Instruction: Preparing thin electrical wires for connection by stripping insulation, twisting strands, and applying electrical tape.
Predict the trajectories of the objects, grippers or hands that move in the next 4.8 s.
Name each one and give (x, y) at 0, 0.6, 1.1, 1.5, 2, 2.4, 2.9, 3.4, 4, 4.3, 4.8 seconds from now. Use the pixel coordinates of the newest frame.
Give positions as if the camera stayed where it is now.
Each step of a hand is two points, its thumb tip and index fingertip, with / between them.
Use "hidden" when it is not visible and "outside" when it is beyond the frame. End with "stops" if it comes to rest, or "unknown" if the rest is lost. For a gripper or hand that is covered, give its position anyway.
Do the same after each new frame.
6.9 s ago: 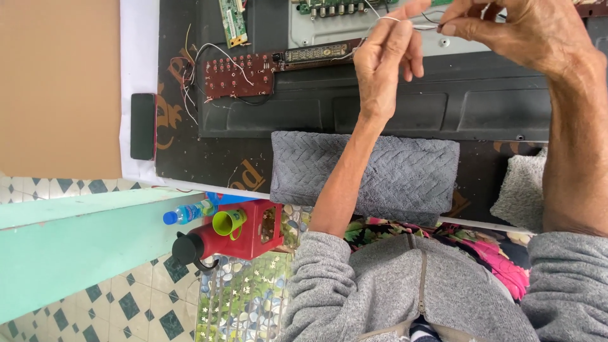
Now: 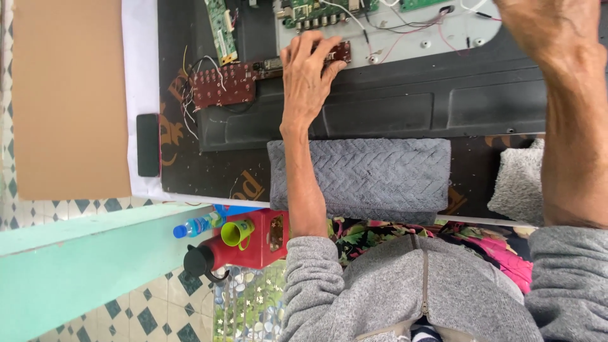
white wire with black taped splice: hidden (383, 52) (386, 29) (388, 30) (379, 81) (375, 96) (381, 97) (401, 112) (402, 112) (397, 108) (400, 112)
left hand: (344, 60)/(337, 40) (375, 53)/(379, 43) (366, 40)/(363, 38) (362, 38)/(368, 37) (342, 37)/(349, 38) (345, 41)/(352, 41) (354, 46)/(361, 47) (383, 63)/(386, 66) (384, 63)/(388, 66) (382, 57)/(382, 62) (384, 58)/(385, 60)

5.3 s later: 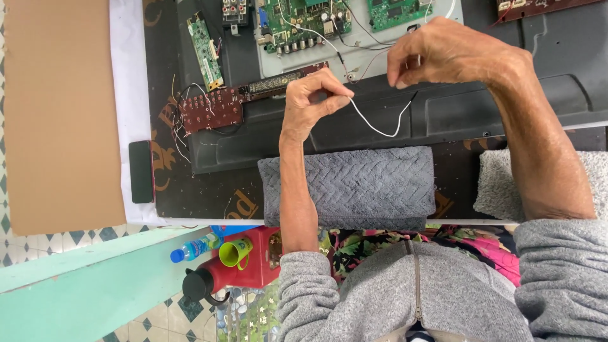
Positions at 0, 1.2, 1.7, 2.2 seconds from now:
white wire with black taped splice: (382, 133) (384, 117) (395, 104) (400, 105)
left hand: (351, 97)/(350, 94) (349, 81)/(354, 81) (359, 79)/(359, 85) (354, 75)/(353, 79)
right hand: (398, 82)/(393, 84) (391, 92)/(389, 96) (376, 67)/(372, 71) (378, 74)/(371, 66)

